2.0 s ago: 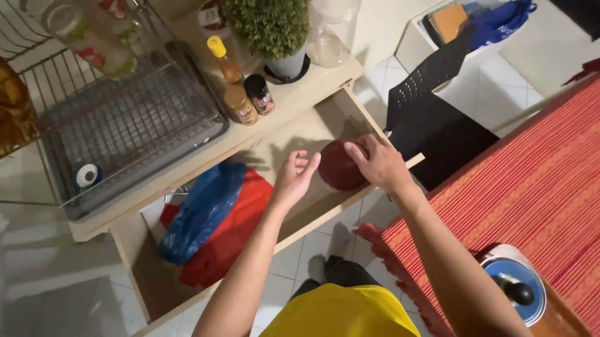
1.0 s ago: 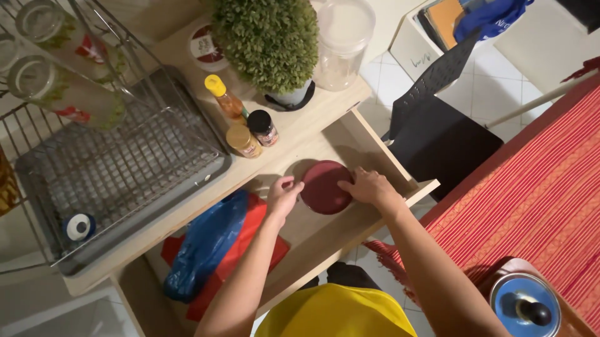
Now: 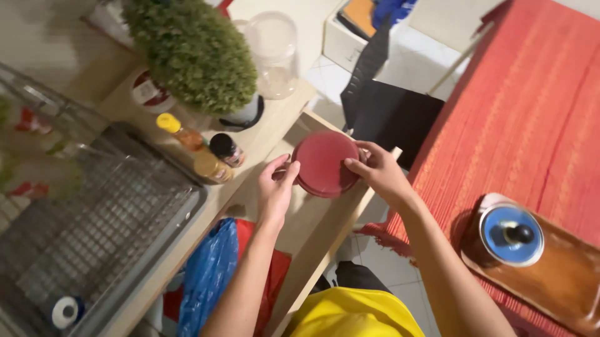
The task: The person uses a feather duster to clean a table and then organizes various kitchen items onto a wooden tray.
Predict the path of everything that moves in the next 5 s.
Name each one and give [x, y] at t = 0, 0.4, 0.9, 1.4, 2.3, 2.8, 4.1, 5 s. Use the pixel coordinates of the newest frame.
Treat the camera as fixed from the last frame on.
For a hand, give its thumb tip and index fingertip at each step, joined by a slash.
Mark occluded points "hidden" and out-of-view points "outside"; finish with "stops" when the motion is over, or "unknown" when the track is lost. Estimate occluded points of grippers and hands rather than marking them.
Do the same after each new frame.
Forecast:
round container with maroon lid: [325, 164] [433, 168] outside outside outside outside outside outside
small pot with blue lid and black knob: [510, 235] [510, 235] [510, 235] [510, 235] [510, 235] [510, 235] [510, 235] [524, 223]
left hand: [297, 164]/[290, 156] [398, 156]/[388, 141] outside outside outside/[590, 290] outside/[590, 278] outside [523, 207]/[497, 199]
right hand: [347, 161]/[352, 146] [467, 179]/[468, 159] outside outside outside outside outside [580, 231]/[579, 217]

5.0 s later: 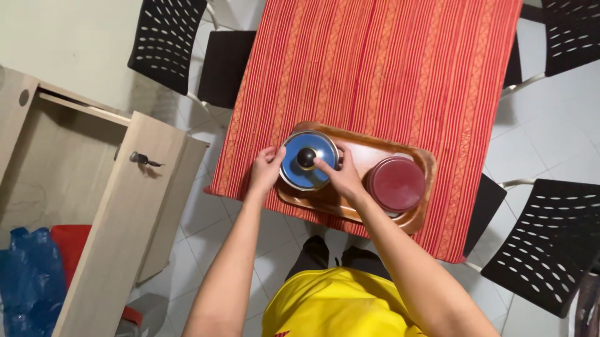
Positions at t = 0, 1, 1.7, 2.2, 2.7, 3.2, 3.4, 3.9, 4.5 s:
light wooden drawer: [70, 225] [70, 225] [70, 225] [70, 225] [70, 225] [70, 225] [70, 225] [53, 275] [49, 262]
left hand: [284, 149]/[273, 147] [288, 161]/[281, 155] [289, 163]/[282, 157] [289, 162]/[279, 155] [240, 164]/[227, 155] [139, 281]/[107, 282] [100, 318]/[61, 326] [94, 324]/[53, 327] [90, 315]/[37, 314]
right hand: [316, 161]/[334, 143] [315, 165]/[322, 155] [314, 168]/[322, 159] [316, 165]/[326, 157] [294, 150]/[308, 128] [176, 251]/[176, 217] [120, 288]/[114, 253] [98, 283]/[70, 275] [90, 269]/[49, 261]

